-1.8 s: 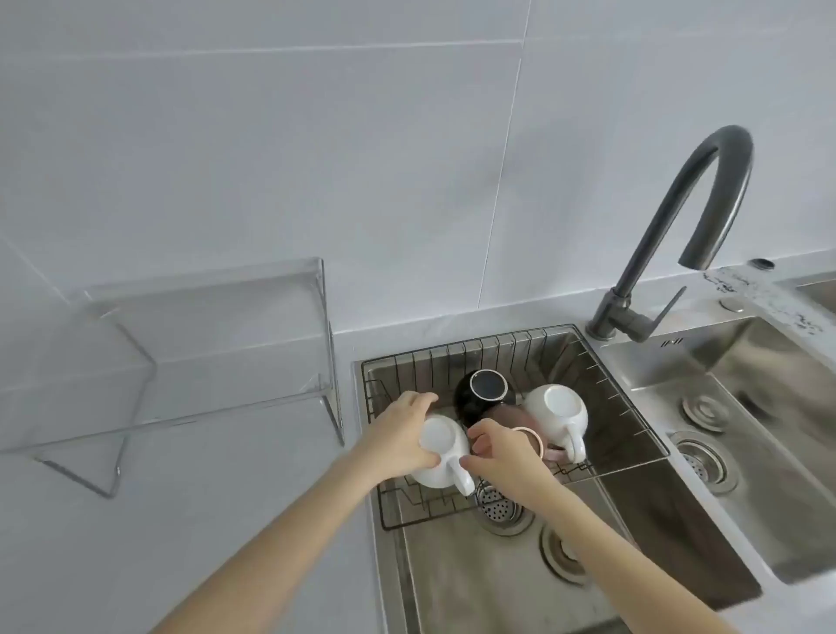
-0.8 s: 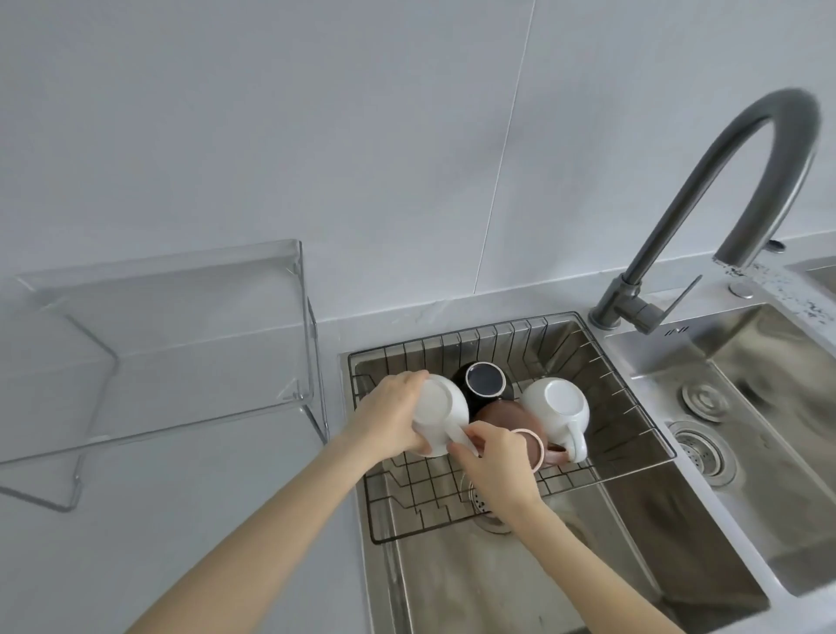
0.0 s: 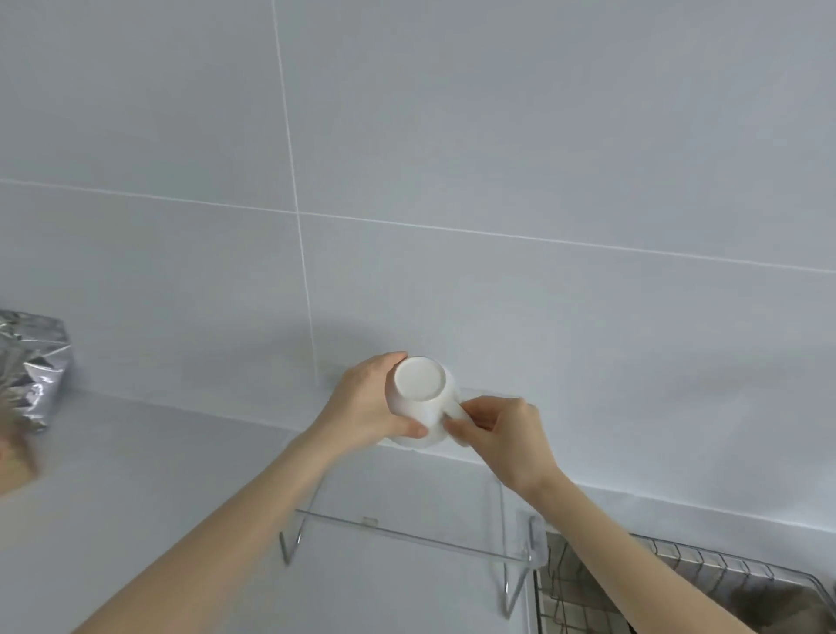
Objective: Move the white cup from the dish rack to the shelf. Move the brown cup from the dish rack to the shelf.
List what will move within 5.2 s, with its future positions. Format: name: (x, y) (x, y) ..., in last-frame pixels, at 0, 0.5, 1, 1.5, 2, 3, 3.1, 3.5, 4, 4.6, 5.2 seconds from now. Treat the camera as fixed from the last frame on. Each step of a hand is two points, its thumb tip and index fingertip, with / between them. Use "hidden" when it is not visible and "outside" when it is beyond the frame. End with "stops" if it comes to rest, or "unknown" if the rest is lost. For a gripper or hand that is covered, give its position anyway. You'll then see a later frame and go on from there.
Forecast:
small white cup: (421, 400) (365, 403) (357, 401) (352, 396) stops
brown cup: outside outside outside outside outside (669, 584) (623, 537) (406, 448) (331, 462) (327, 467) (314, 465)
left hand: (430, 430)/(414, 360) (366, 423)/(363, 374) (357, 417)/(359, 375) (516, 474)/(514, 396) outside outside/(701, 533) (632, 606)/(654, 489) (388, 500)/(426, 406) (299, 488)/(350, 426) (297, 492)/(347, 440) (635, 608)/(628, 526)
right hand: (449, 418)/(453, 433) (381, 408)/(387, 421) (371, 403)/(375, 412) (571, 437)/(562, 421) outside outside (702, 609)/(695, 593) (446, 485)/(454, 484) (362, 480)/(374, 485) (358, 477)/(364, 478) (706, 556)/(695, 528)

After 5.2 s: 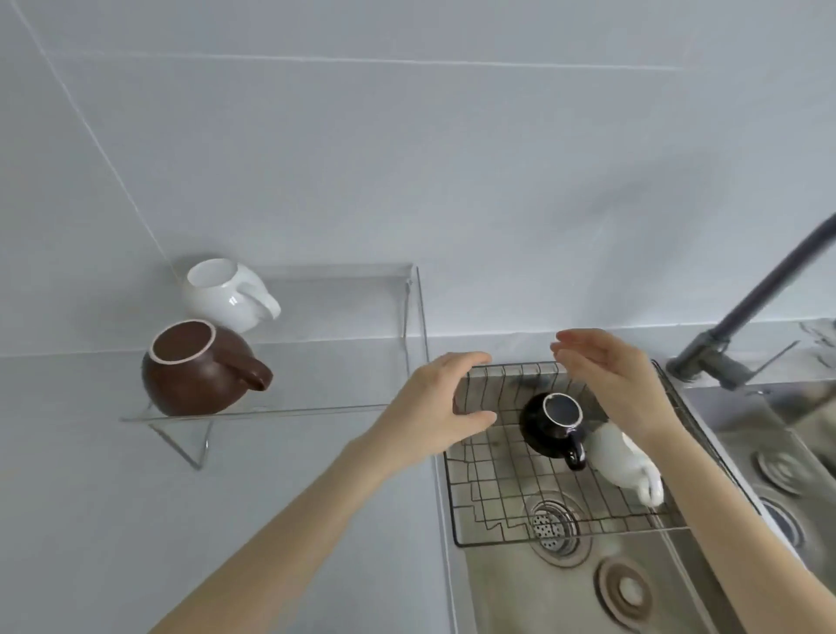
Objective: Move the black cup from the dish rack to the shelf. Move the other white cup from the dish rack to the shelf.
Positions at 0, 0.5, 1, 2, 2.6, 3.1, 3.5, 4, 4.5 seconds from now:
black cup: (553, 424) (558, 419) (557, 407) (358, 282) (366, 291) stops
round white cup: (622, 456) (622, 456) (622, 456) (622, 456) (622, 456) (622, 456) (628, 451) (620, 446) (531, 322)
left hand: (498, 412)/(495, 350) (556, 441)/(531, 394) (569, 430)/(539, 385) (369, 299)/(347, 275) (373, 310)/(357, 282) (574, 368)/(565, 312) (627, 468)/(611, 416) (625, 467)/(603, 413) (545, 356)/(498, 289)
right hand: (558, 357)/(551, 338) (578, 452)/(577, 458) (581, 429)/(578, 432) (386, 295)/(387, 308) (391, 302)/(393, 312) (609, 351)/(609, 328) (646, 474)/(660, 471) (639, 464)/(652, 473) (564, 342)/(573, 345)

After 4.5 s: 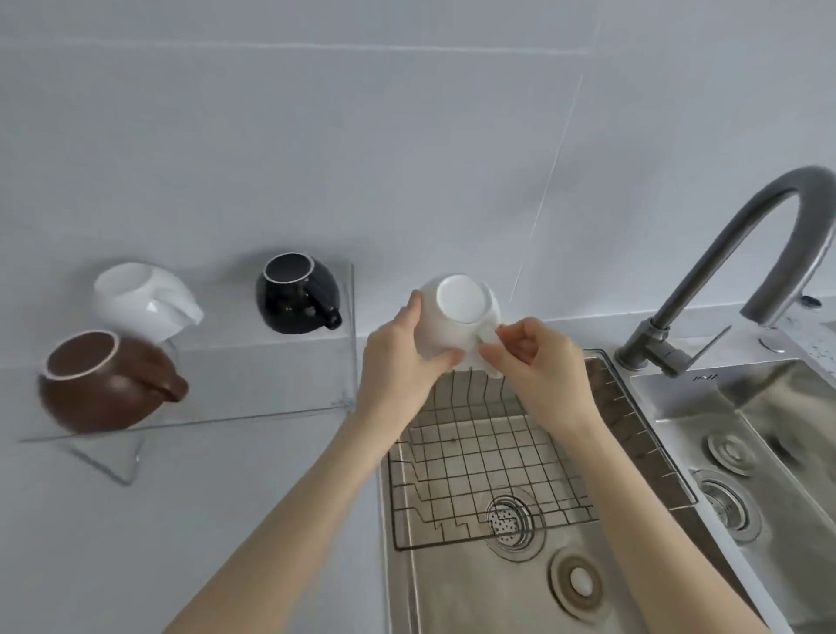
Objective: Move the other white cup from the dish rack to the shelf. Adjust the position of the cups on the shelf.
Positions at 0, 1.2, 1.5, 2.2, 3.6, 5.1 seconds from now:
small white cup: (140, 302) (140, 302) (140, 302) (140, 302) (140, 302) (161, 303)
round white cup: (457, 319) (272, 357) (276, 362) (273, 369) stops
left hand: (467, 354)/(421, 287) (271, 384)/(228, 348) (282, 391)/(238, 345) (230, 305)/(201, 281) (166, 270)/(153, 236) (111, 308)/(108, 263)
right hand: (483, 339)/(493, 341) (295, 365)/(303, 364) (302, 361)/(305, 359) (324, 302)/(327, 288) (273, 269)/(274, 240) (189, 315)/(196, 322)

